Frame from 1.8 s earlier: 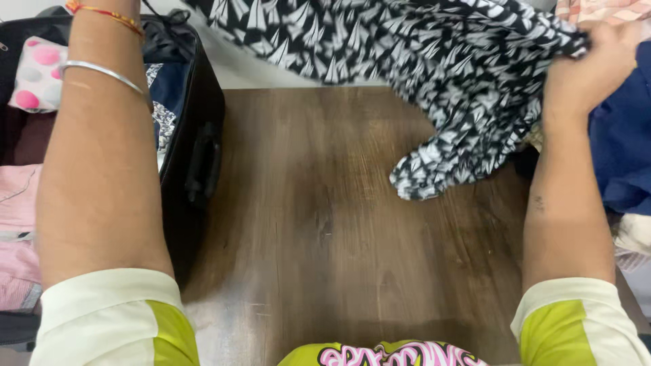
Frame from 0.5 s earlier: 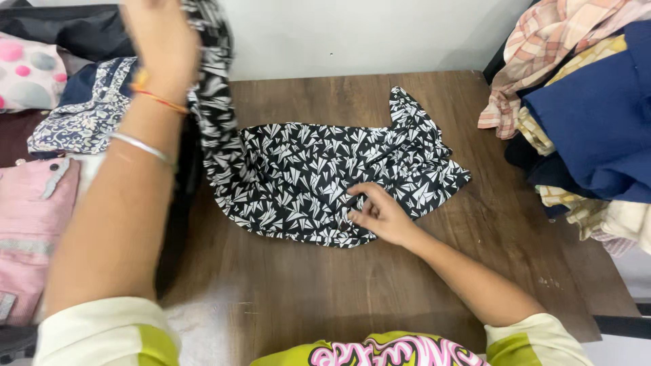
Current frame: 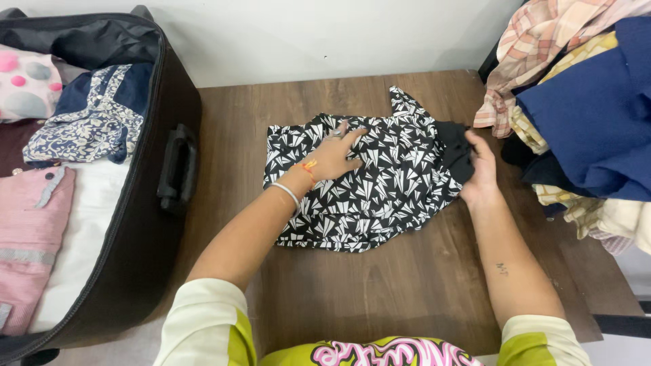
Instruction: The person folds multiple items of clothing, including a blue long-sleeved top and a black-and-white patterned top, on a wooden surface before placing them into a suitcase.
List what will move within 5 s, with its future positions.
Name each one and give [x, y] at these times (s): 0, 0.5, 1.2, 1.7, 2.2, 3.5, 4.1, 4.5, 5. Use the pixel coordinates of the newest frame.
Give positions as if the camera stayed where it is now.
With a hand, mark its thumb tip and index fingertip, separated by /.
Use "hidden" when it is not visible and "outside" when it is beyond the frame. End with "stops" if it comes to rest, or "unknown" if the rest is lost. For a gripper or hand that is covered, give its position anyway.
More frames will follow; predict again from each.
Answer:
black-and-white patterned garment: [366, 183] [363, 180] [362, 204] [358, 208] [363, 128] [320, 136] [389, 133] [488, 104] [342, 165]
left hand: [361, 164]/[366, 128] [315, 165]/[306, 139] [292, 161]/[267, 153] [287, 159]/[279, 122] [263, 147]/[268, 134] [297, 161]/[275, 139] [314, 167]/[297, 143] [312, 167]/[296, 143] [292, 154]/[285, 140]
right hand: [474, 134]/[450, 132] [442, 125]/[465, 99] [424, 198]/[416, 158] [435, 173]/[419, 157] [476, 141]/[462, 118] [345, 128]/[368, 101] [449, 111]/[444, 108] [515, 82]/[527, 66] [335, 144]/[331, 134]

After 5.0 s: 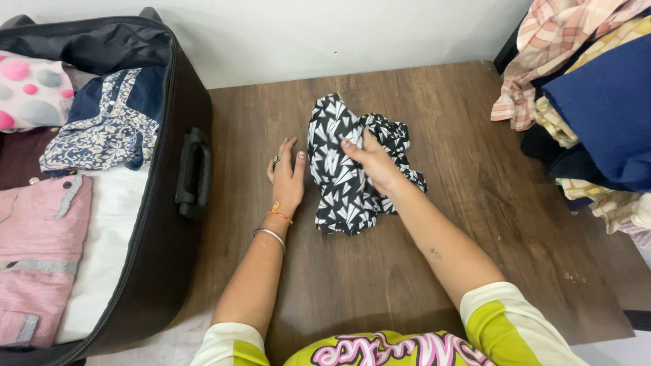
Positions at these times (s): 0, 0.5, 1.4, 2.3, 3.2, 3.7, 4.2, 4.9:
black-and-white patterned garment: [354, 165] [375, 155] [341, 180] [343, 164] [259, 154] [18, 198] outside outside
left hand: [302, 155]/[294, 139] [308, 157]/[294, 139] [317, 158]/[300, 135] [307, 151]/[295, 139] [236, 142]/[252, 135] outside/[3, 159] outside [58, 150]/[31, 135]
right hand: [346, 143]/[341, 132] [402, 105]/[433, 73] [347, 156]/[356, 131] [363, 143]/[354, 133] [342, 129]/[310, 134] [89, 151]/[99, 102] [37, 195]/[28, 143] [107, 228]/[57, 198]

